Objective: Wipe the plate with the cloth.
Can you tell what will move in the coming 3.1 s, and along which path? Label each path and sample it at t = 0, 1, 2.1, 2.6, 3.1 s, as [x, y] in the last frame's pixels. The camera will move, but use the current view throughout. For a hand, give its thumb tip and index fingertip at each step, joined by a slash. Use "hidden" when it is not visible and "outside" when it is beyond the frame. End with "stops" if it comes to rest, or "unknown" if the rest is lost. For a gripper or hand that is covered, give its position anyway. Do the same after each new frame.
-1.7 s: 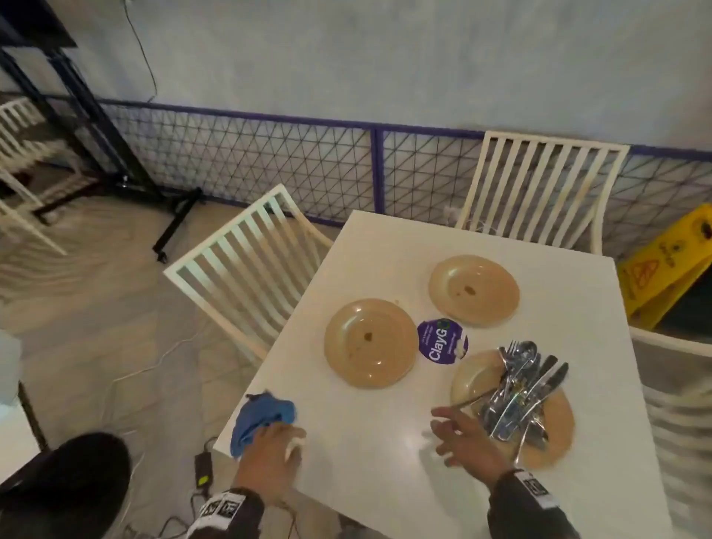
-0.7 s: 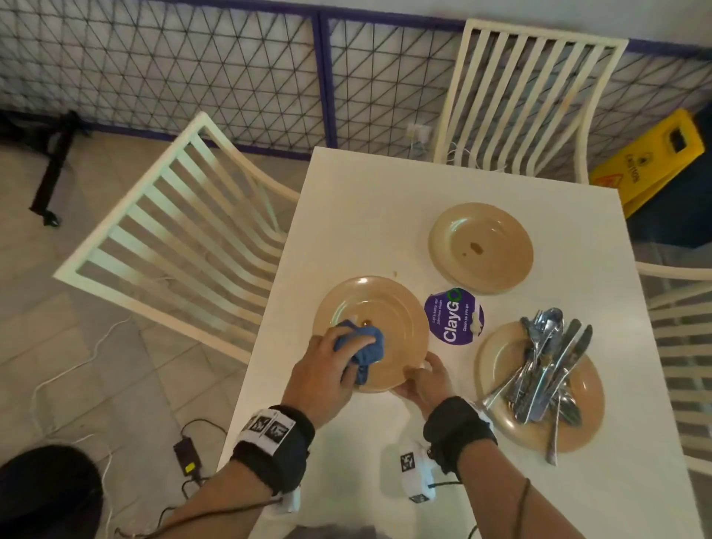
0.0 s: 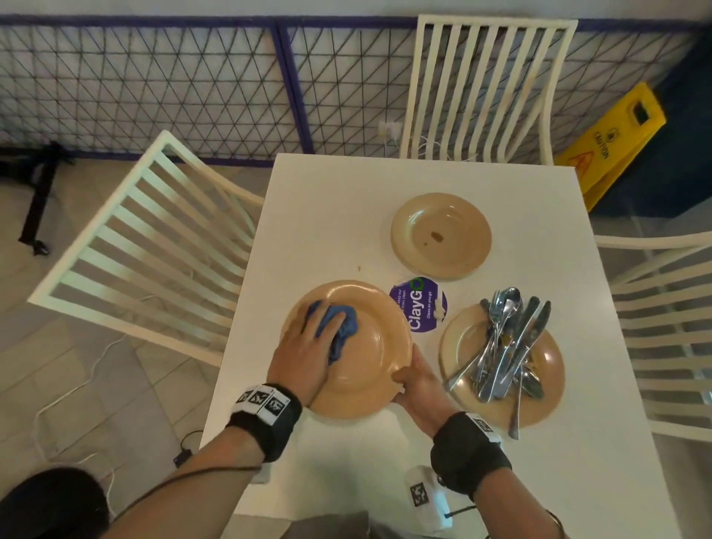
blue cloth: [334, 326] [439, 349] [421, 318] [425, 314] [394, 308]
tan plate: [348, 348] [442, 331] [472, 334] [471, 327] [463, 315]
left hand: [331, 353]/[338, 314] [413, 378]/[441, 341] [398, 347]/[423, 306] [398, 340]/[425, 295] [385, 325]/[397, 291]
right hand: [390, 372]/[389, 332] [496, 363]/[490, 312] [527, 367]/[518, 325] [527, 363]/[517, 317] [519, 342]/[516, 296]

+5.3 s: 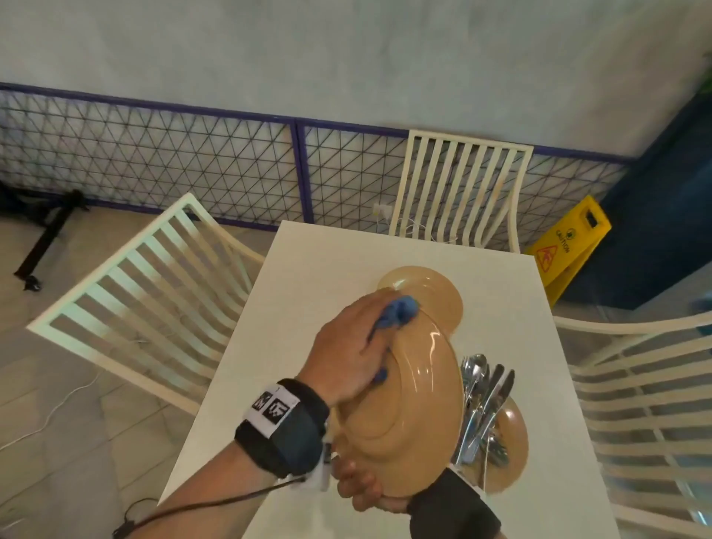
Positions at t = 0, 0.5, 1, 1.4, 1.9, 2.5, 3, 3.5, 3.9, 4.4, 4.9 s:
blue cloth: hidden hidden hidden [247, 386] [258, 396] [346, 363] [410, 339] [478, 315] [470, 302] [461, 299] [455, 299]
tan plate: hidden hidden hidden [328, 398] [300, 402] [290, 396] stops
tan plate: [424, 296] [424, 296] [424, 296] [424, 296] [424, 296] [424, 296] [422, 299] [461, 288] [485, 320] [497, 355] [506, 352]

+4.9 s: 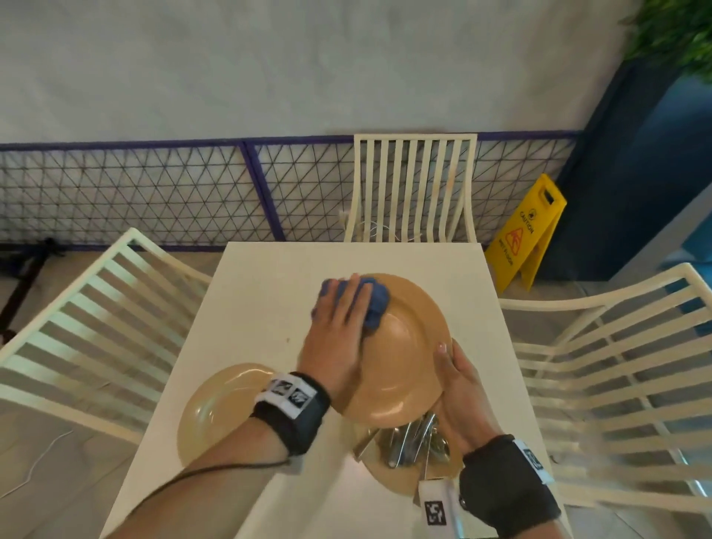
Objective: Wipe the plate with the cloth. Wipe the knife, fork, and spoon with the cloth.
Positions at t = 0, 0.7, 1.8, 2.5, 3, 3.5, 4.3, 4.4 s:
blue cloth: [358, 301] [396, 359] [301, 338] [261, 370] [282, 387] [299, 403] [283, 342] [282, 345]
tan plate: [383, 350] [400, 317] hidden hidden hidden [335, 344] [362, 300] [360, 298]
left hand: [356, 333]/[363, 281] [431, 393]/[451, 349] [309, 363]/[333, 335] [251, 377]/[268, 344] unknown
right hand: [442, 342]/[423, 328] [467, 331]/[445, 315] unknown

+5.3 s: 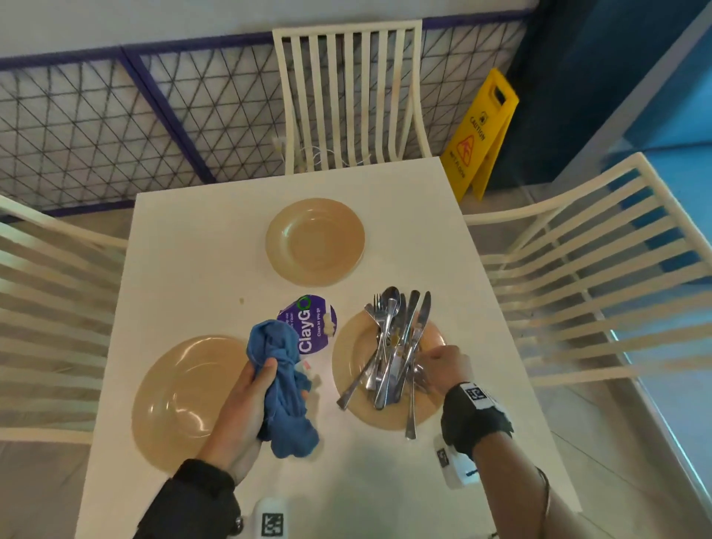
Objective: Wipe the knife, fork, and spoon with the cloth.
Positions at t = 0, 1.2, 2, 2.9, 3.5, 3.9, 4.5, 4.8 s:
blue cloth: [283, 387] [329, 340] [250, 358] [307, 456] [365, 478] [314, 476] [185, 433] [208, 419]
steel table knife: [413, 345] [417, 313] [265, 451] outside [378, 483] [323, 426] [265, 422] [291, 418]
left hand: [274, 359]/[286, 354] [317, 341]/[328, 308] [222, 326]/[236, 318] [319, 433]/[318, 409] [377, 459]/[363, 442] [326, 469]/[315, 442] [189, 457]/[185, 408] [187, 448]/[208, 400]
right hand: [420, 354]/[420, 369] [404, 330]/[402, 335] [287, 430]/[273, 453] [324, 386]/[304, 386] [378, 350]/[360, 359] [359, 327]/[343, 334] [291, 356]/[290, 379] [287, 347]/[293, 369]

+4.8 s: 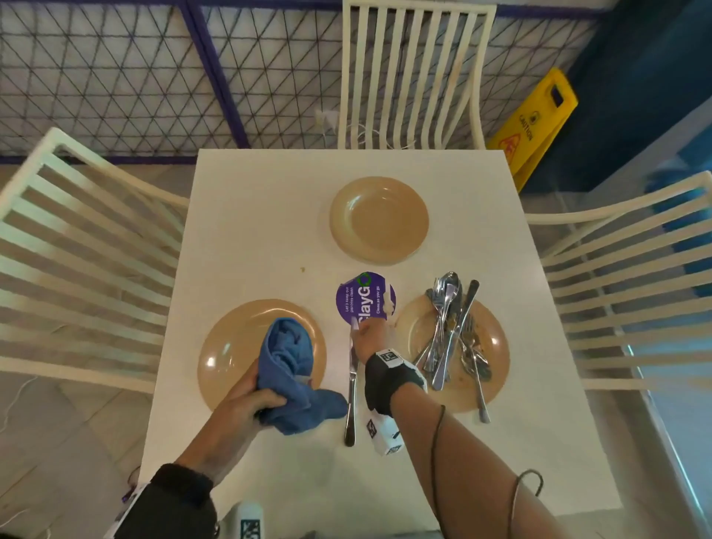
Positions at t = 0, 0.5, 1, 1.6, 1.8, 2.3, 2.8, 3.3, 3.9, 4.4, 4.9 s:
blue cloth: [295, 378] [345, 372] [409, 386] [474, 352] [486, 354] [467, 301] [492, 365] [439, 399] [347, 412] [262, 414] [300, 408]
steel table knife: [443, 345] [443, 345] [452, 349] [494, 344] [504, 358] [544, 389] [530, 365] [507, 359] [400, 352] [367, 385] [404, 401]
left hand: [282, 402]/[290, 359] [327, 395]/[339, 365] [424, 394]/[401, 355] [483, 349]/[473, 338] [503, 330]/[486, 325] [470, 266]/[459, 270] [507, 343]/[496, 327] [462, 372]/[446, 367] [368, 401]/[356, 384] [280, 405]/[270, 380] [318, 403]/[309, 377]
right hand: [350, 319]/[354, 342] [438, 349]/[453, 345] [460, 368]/[454, 362] [497, 376]/[485, 382] [515, 391]/[502, 403] [534, 409]/[526, 425] [548, 334]/[529, 336] [491, 286]/[472, 294] [419, 289]/[405, 294] [364, 328]/[362, 346] [407, 333]/[404, 330]

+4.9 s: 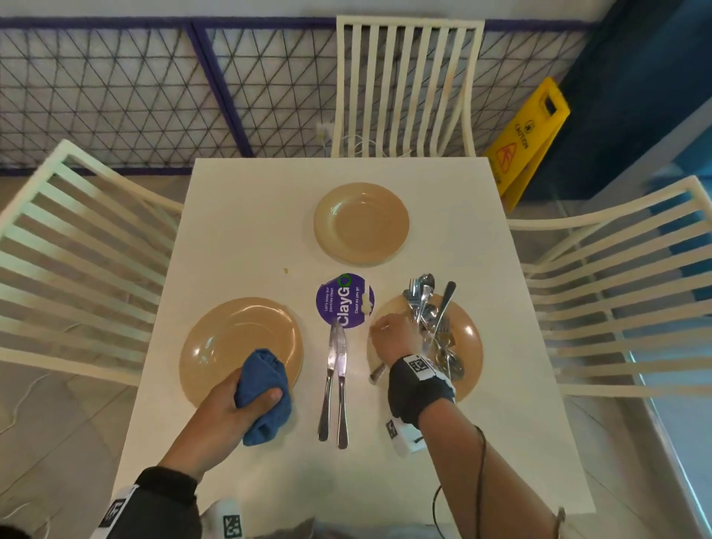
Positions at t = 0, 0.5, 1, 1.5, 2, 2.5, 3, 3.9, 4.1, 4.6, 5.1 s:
blue cloth: [263, 396] [328, 402] [386, 377] [455, 370] [475, 337] [473, 345] [443, 394] [226, 422] [217, 420] [239, 396] [293, 397]
steel table knife: [438, 318] [438, 318] [447, 336] [462, 343] [489, 342] [486, 320] [491, 347] [338, 396] [323, 395] [305, 393] [305, 393]
left hand: [279, 391]/[274, 367] [345, 397]/[337, 370] [384, 386]/[390, 362] [466, 336]/[464, 336] [480, 304]/[474, 300] [479, 327]/[477, 312] [459, 380]/[453, 363] [239, 412]/[240, 394] [229, 410]/[231, 391] [252, 392]/[254, 366] [306, 393]/[306, 367]
right hand: [379, 330]/[378, 328] [417, 361]/[428, 357] [432, 371]/[434, 377] [473, 404]/[462, 399] [485, 398]/[496, 411] [472, 382]/[475, 392] [490, 287]/[477, 295] [335, 347]/[336, 356] [315, 356]/[324, 352] [321, 348]/[330, 346] [441, 380]/[439, 373]

